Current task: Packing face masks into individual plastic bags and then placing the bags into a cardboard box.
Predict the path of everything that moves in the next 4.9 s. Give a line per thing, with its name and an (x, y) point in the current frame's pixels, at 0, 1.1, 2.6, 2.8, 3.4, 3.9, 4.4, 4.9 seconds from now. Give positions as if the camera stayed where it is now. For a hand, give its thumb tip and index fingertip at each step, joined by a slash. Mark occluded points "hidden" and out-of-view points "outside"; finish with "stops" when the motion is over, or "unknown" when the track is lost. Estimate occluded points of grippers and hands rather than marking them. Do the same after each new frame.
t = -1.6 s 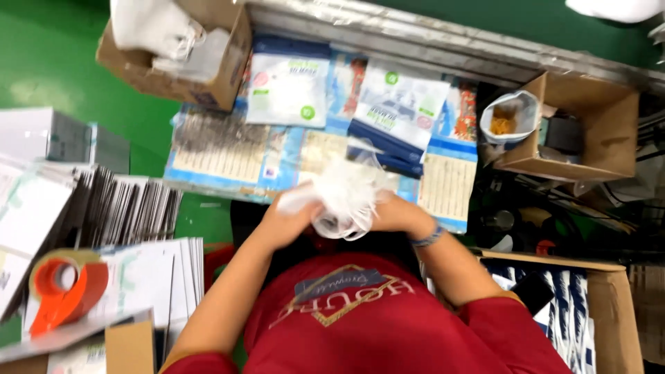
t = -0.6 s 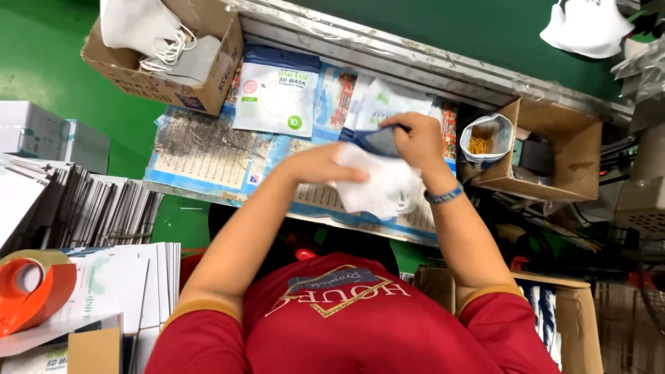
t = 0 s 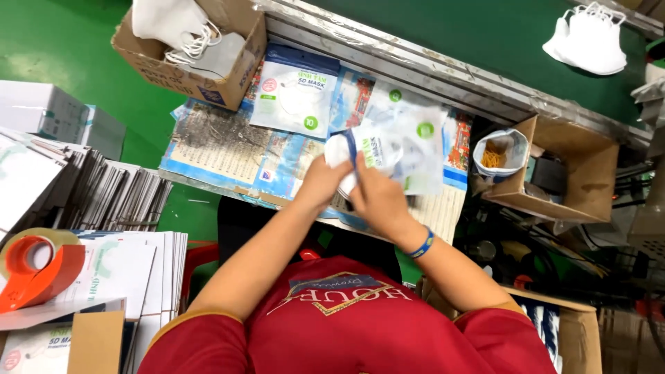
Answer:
white and blue plastic mask bag: (395, 154) (367, 231) (304, 81) stops
stack of white face masks: (587, 42) (587, 42) outside outside outside (337, 158) (339, 191) (361, 177)
white and blue plastic mask bag: (400, 102) (400, 102) (400, 102) (400, 102) (400, 102) (400, 102) (400, 102) (411, 123)
left hand: (354, 164)/(356, 157) (345, 224)/(336, 219) (360, 69)/(370, 31) outside (396, 55)/outside (316, 202)/(311, 156) (325, 196)/(328, 177) (328, 200)/(316, 189)
right hand: (361, 183)/(365, 149) (390, 206)/(391, 206) outside outside (428, 52)/(420, 38) (333, 205)/(338, 174) (333, 189)/(341, 174) (413, 158)/(414, 156)

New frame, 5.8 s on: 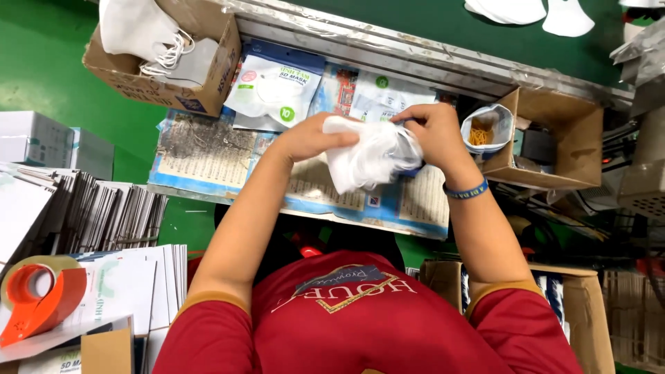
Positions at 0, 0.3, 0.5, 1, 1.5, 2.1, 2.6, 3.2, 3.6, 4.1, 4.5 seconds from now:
stack of white face masks: (369, 154) (354, 157) (347, 159) (333, 145) hidden hidden hidden hidden hidden hidden hidden
white and blue plastic mask bag: (390, 112) (416, 130) (413, 134) (374, 137) (388, 251) (384, 222) (355, 202) (276, 68) stops
left hand: (355, 141)/(365, 133) (358, 136)/(354, 129) (353, 142)/(352, 138) (348, 153)/(353, 146) (362, 258)/(363, 257) (344, 219)/(337, 204) (332, 188)/(323, 184) (288, 76)/(279, 51) (281, 115)/(268, 82) (232, 138)/(214, 118) (226, 138)/(213, 125)
right hand: (408, 123)/(396, 119) (372, 145)/(374, 119) (365, 150)/(371, 117) (349, 170)/(345, 136) (375, 247)/(366, 228) (401, 192)/(401, 190) (370, 186)/(366, 180) (321, 80)/(335, 69) (317, 116)/(334, 87) (348, 173)/(348, 172) (341, 179)/(343, 176)

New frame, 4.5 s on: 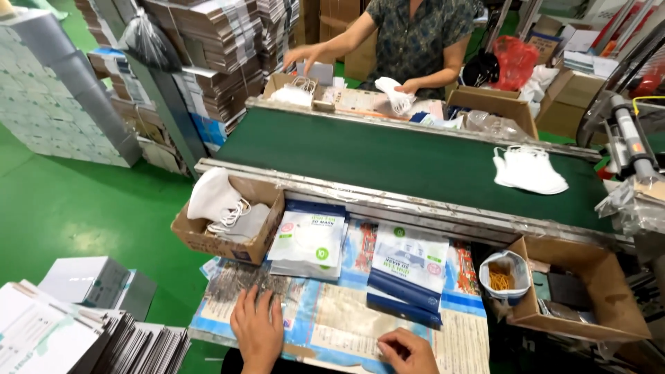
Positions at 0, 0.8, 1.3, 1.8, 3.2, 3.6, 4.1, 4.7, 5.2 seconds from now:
stack of white face masks: (530, 171) (497, 154) (434, 143) (455, 137) (395, 367) outside (436, 364) (423, 356) (373, 348)
white and blue plastic mask bag: (408, 266) (408, 266) (408, 266) (408, 266) (408, 266) (429, 279) (424, 280) (425, 286) (423, 328)
left hand: (277, 304)/(268, 293) (284, 305)/(277, 297) (368, 232)/(364, 210) (407, 171)/(392, 156) outside/(353, 335) (387, 371)/(394, 334) (423, 360)/(420, 340) (400, 323)/(403, 313) (384, 340)/(390, 326)
right hand: (382, 347)/(383, 344) (489, 175)/(508, 172) (409, 175)/(415, 174) (420, 171)/(423, 170) outside/(365, 361) (437, 311)/(439, 308) (431, 289)/(435, 290) (441, 305)/(428, 300) (382, 358)/(378, 317)

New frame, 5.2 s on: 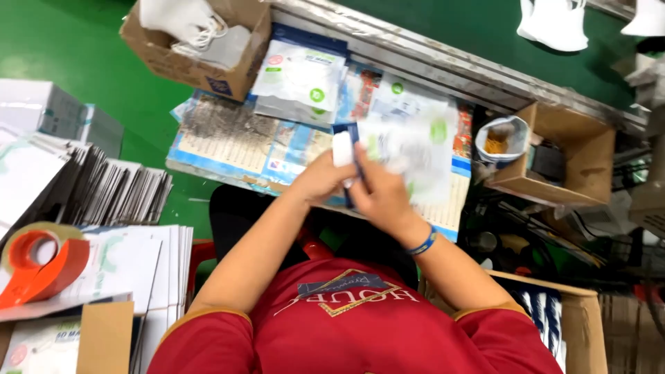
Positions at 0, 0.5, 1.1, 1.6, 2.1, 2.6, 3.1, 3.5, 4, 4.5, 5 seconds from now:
white and blue plastic mask bag: (400, 161) (378, 245) (369, 233) (322, 53) (305, 56) stops
stack of white face masks: (553, 23) (553, 23) (553, 23) (553, 23) outside outside outside (442, 13) (329, 157) (320, 132) (307, 115)
left hand: (357, 169)/(366, 158) (352, 246)/(351, 243) (347, 221)/(338, 217) (330, 25)/outside (314, 134)/(308, 108) outside outside (365, 118)/(367, 49) (324, 176)/(317, 128) (275, 82)/(272, 58) outside
right hand: (353, 182)/(355, 144) (367, 239)/(364, 223) (388, 205)/(385, 205) (385, 41)/(405, 9) (507, 0)/outside outside outside (389, 130)/(382, 98) (323, 181)/(327, 144) (326, 164)/(329, 144) (322, 153)/(328, 126)

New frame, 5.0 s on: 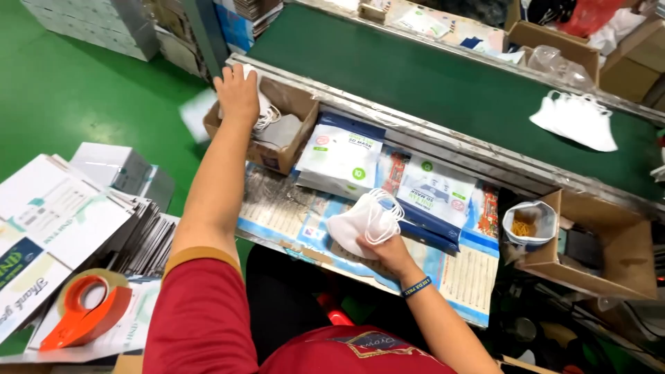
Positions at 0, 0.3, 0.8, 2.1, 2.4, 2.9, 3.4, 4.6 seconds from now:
stack of white face masks: (364, 222) (367, 219) (379, 218) (382, 252) (416, 278) (428, 261) (392, 234) (381, 251)
white and blue plastic mask bag: (432, 197) (432, 197) (432, 197) (437, 204) (432, 205) (431, 209) (436, 200) (422, 247)
single white face mask: (249, 88) (239, 85) (263, 87) hidden hidden hidden hidden hidden
left hand: (251, 85)/(253, 74) (251, 93)/(248, 81) (258, 79)/(254, 76) (360, 256)/(352, 247) (414, 271)/(417, 237) (413, 262)/(416, 253) (395, 223)/(399, 217) (384, 245)/(385, 236)
right hand: (359, 240)/(365, 216) (360, 236)/(361, 217) (364, 234)/(370, 209) (436, 237)/(435, 237) (432, 236)/(435, 236) (448, 211)/(437, 204) (404, 240)/(409, 211) (394, 255)/(393, 237)

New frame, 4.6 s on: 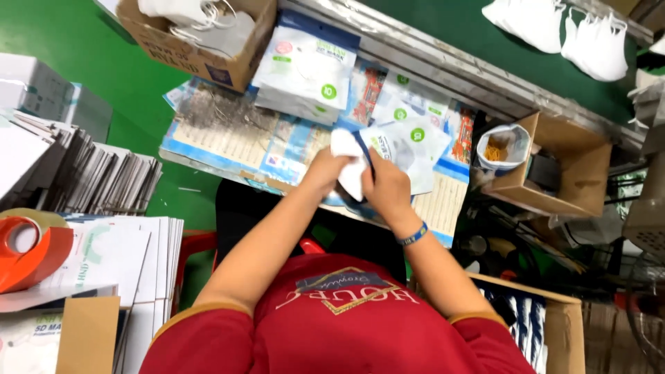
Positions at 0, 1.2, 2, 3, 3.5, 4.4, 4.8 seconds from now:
white and blue plastic mask bag: (397, 158) (371, 232) (346, 206) (332, 88) (276, 153) (5, 340) (8, 350)
left hand: (355, 157)/(357, 148) (357, 214)/(352, 190) (327, 177)/(310, 168) (289, 120)/(259, 33) (270, 197)/(244, 154) outside (54, 340)/outside
right hand: (365, 169)/(366, 148) (380, 218)/(376, 210) (378, 171)/(378, 173) (331, 119)/(337, 75) (302, 215)/(287, 163) (327, 237)/(299, 212) (314, 239)/(282, 219)

